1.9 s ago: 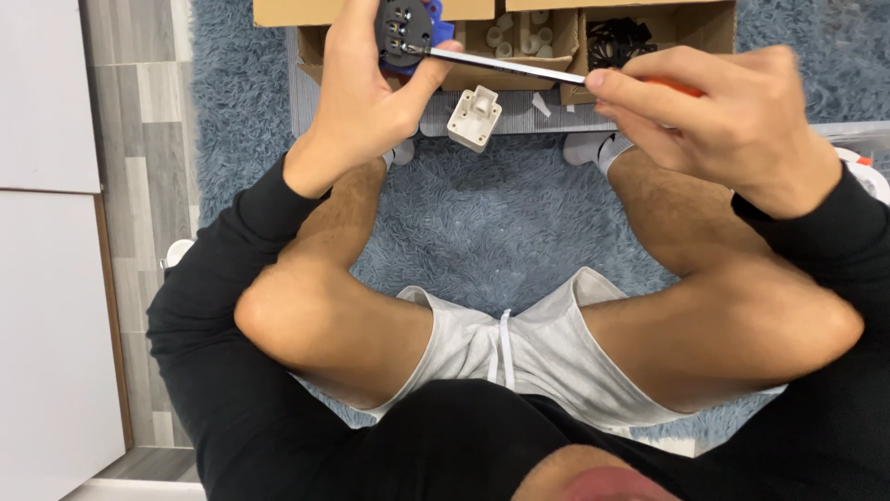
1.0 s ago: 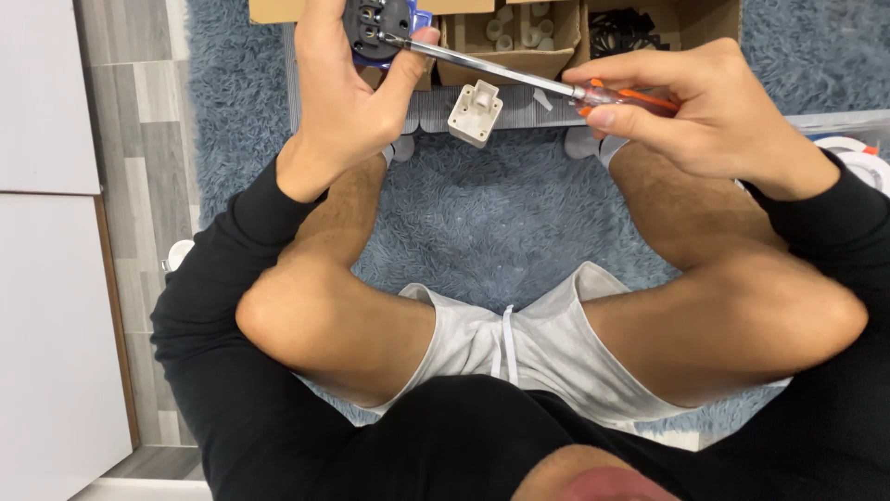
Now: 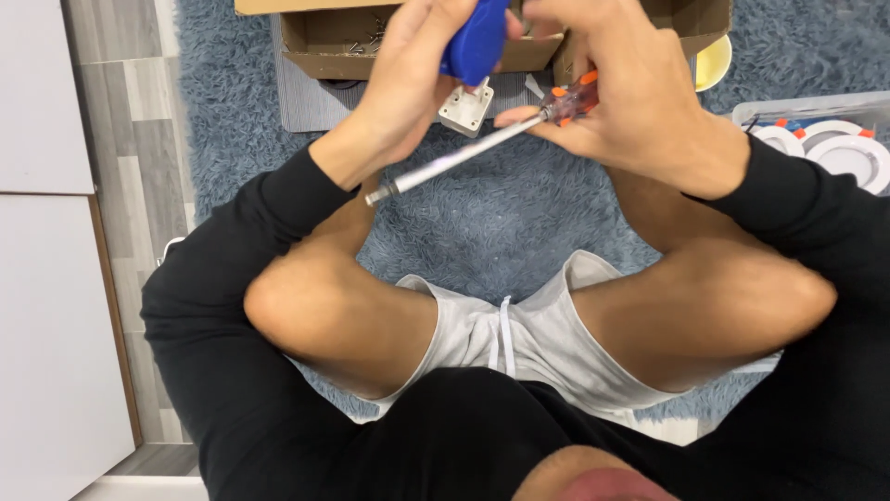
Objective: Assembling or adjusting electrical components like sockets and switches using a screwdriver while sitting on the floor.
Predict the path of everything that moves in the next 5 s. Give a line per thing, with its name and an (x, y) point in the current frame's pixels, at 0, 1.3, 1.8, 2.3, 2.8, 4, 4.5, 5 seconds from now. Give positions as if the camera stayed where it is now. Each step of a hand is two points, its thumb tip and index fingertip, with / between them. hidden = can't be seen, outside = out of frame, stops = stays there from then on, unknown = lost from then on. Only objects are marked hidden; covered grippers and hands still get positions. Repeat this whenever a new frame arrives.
blue socket with hinged lid: (476, 39) (514, 58) (526, 76) (518, 79) (514, 72) (510, 83) (510, 73) (519, 55)
orange-handled screwdriver: (542, 116) (591, 78) (636, 58) (634, 71) (658, 34) (626, 77) (657, 26) (621, 38)
left hand: (461, 2)/outside (482, 7)/(540, 9) (499, 18)/(559, 70) (499, 20)/(561, 59) (496, 18)/(548, 52) (491, 26)/(550, 52) (492, 17)/(553, 31) (489, 5)/(555, 18)
right hand: (511, 118)/(540, 13) (534, 103)/(539, 4) outside/(587, 54) (632, 19)/(576, 55) (598, 71)/(595, 35) (623, 1)/(574, 71) (593, 80)/outside (528, 110)/outside

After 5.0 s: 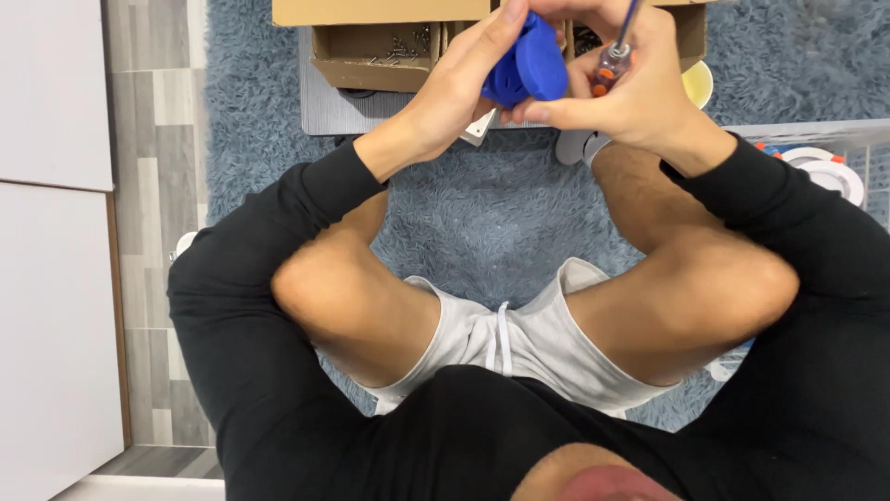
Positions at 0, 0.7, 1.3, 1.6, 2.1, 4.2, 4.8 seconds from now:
blue socket with hinged lid: (527, 64) (520, 63) (524, 62) (539, 49) (533, 69) hidden hidden
orange-handled screwdriver: (616, 53) (592, 59) (595, 58) (612, 43) (600, 75) hidden (628, 94)
left hand: (504, 16)/(559, 34) (499, 19)/(551, 33) (503, 22)/(554, 32) (501, 31)/(550, 35) (499, 46)/(539, 52) (500, 74)/(508, 99) unknown
right hand: (533, 115)/(540, 9) (518, 120)/(525, 15) (527, 110)/(534, 13) (540, 93)/(559, 22) (539, 80)/(575, 100) unknown

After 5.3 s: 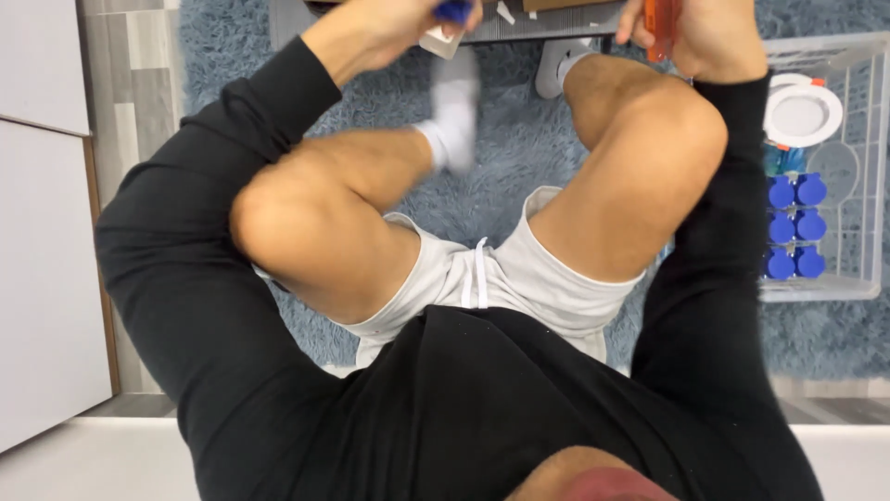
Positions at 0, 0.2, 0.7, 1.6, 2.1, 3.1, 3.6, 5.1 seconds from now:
blue socket with hinged lid: (451, 11) (537, 51) (681, 48) hidden hidden hidden hidden hidden
orange-handled screwdriver: (659, 25) (715, 56) hidden hidden hidden hidden (596, 157) (596, 157)
left hand: outside/(474, 17) (556, 17)/(580, 38) (692, 100)/(719, 48) unknown
right hand: outside/(637, 1) (786, 4)/(744, 18) (747, 140)/(734, 136) (605, 200)/(609, 196) (604, 185)/(613, 169) (507, 60)/(512, 36) (486, 53)/(484, 25) (453, 18)/(458, 21)

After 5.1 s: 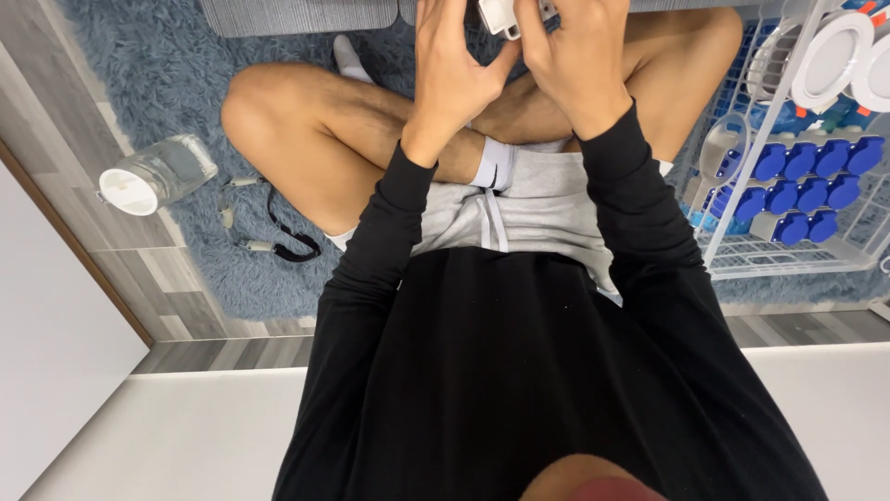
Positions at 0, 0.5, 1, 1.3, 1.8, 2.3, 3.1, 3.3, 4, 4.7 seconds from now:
white plastic socket housing: (506, 14) (505, 2) (506, 14) (508, 12) (515, 7) (521, 38) (541, 29) (542, 27) (533, 5) (517, 25)
small white scrap: hidden hidden hidden hidden hidden hidden (592, 31) (587, 33) (582, 1) hidden
left hand: (516, 37)/outside (515, 35)/outside (525, 52)/outside (524, 57)/outside (526, 62)/outside (549, 74)/outside (557, 65)/outside (555, 62)/outside (540, 47)/outside (536, 45)/outside
right hand: outside outside outside (535, 5)/outside (528, 47)/(518, 44) (565, 72)/(559, 61) (589, 55)/(594, 28) (592, 45)/(595, 19) (586, 18)/outside (535, 25)/(529, 14)

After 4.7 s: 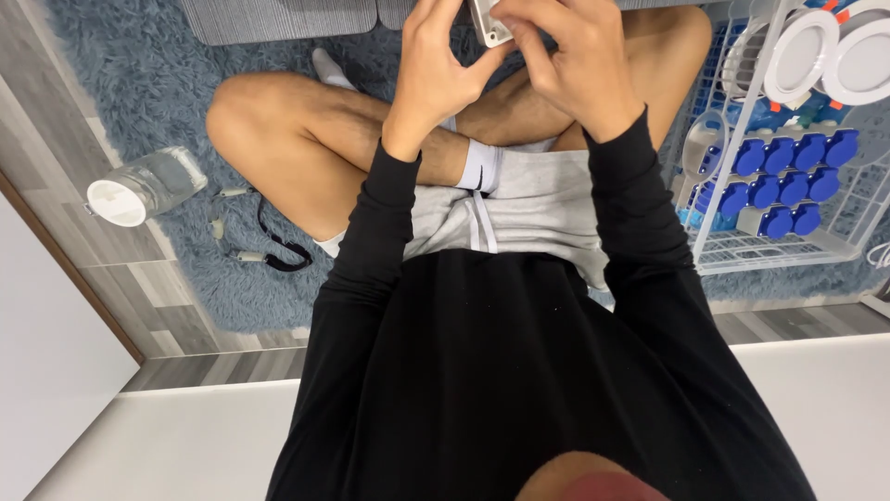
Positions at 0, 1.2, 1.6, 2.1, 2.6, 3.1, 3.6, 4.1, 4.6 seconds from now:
white plastic socket housing: (491, 19) (503, 28) (504, 32) (509, 19) (524, 31) (524, 53) (492, 92) (467, 166) (499, 184)
left hand: (511, 39)/outside (550, 72)/outside (539, 48)/outside (535, 29)/outside (548, 59)/outside (542, 76)/(521, 5) (520, 126)/(472, 45) (477, 193)/(454, 126) (511, 227)/(490, 154)
right hand: (507, 19)/(499, 7) (555, 12)/(563, 2) (543, 15)/(547, 4) (536, 7)/outside (548, 17)/(536, 18) (546, 46)/(533, 44) (580, 69)/(573, 66) (563, 87)/(562, 73) (510, 189)/(517, 138)

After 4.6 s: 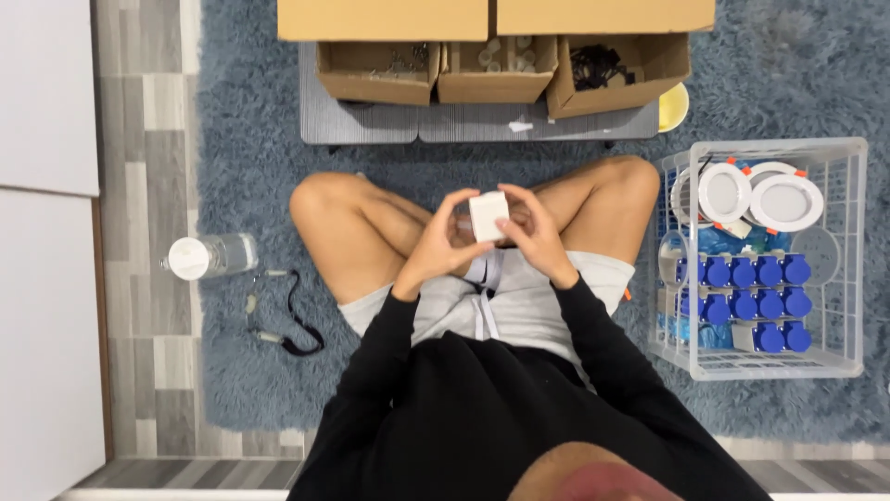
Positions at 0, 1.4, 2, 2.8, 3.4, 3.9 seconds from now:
left hand: (498, 251)/(481, 192) (464, 222)/(467, 201) (482, 242)/(468, 194) (451, 214)/(466, 195) (474, 243)/(469, 200) (460, 224)/(464, 195)
right hand: (496, 221)/(500, 185) (479, 246)/(478, 205) (493, 229)/(499, 185) (481, 239)/(480, 214) (492, 225)/(494, 187) (480, 240)/(489, 201)

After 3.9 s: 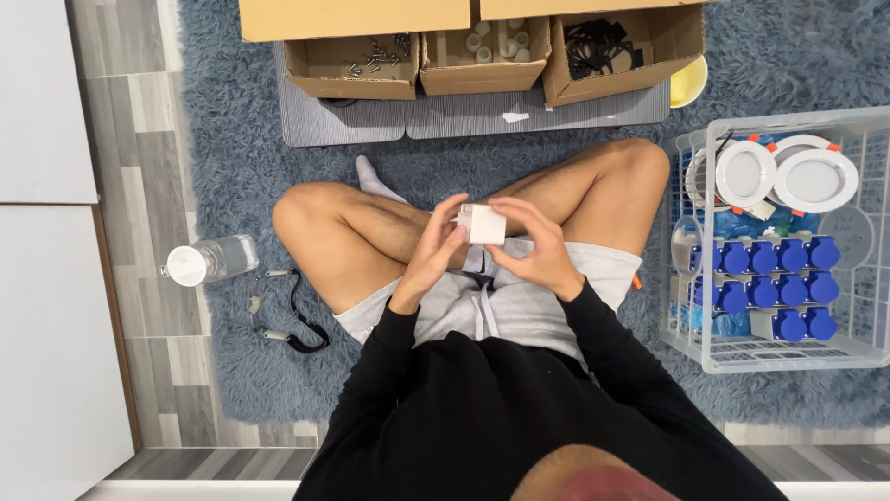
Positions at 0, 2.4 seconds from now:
left hand: (464, 227)/(467, 196) (492, 230)/(488, 206)

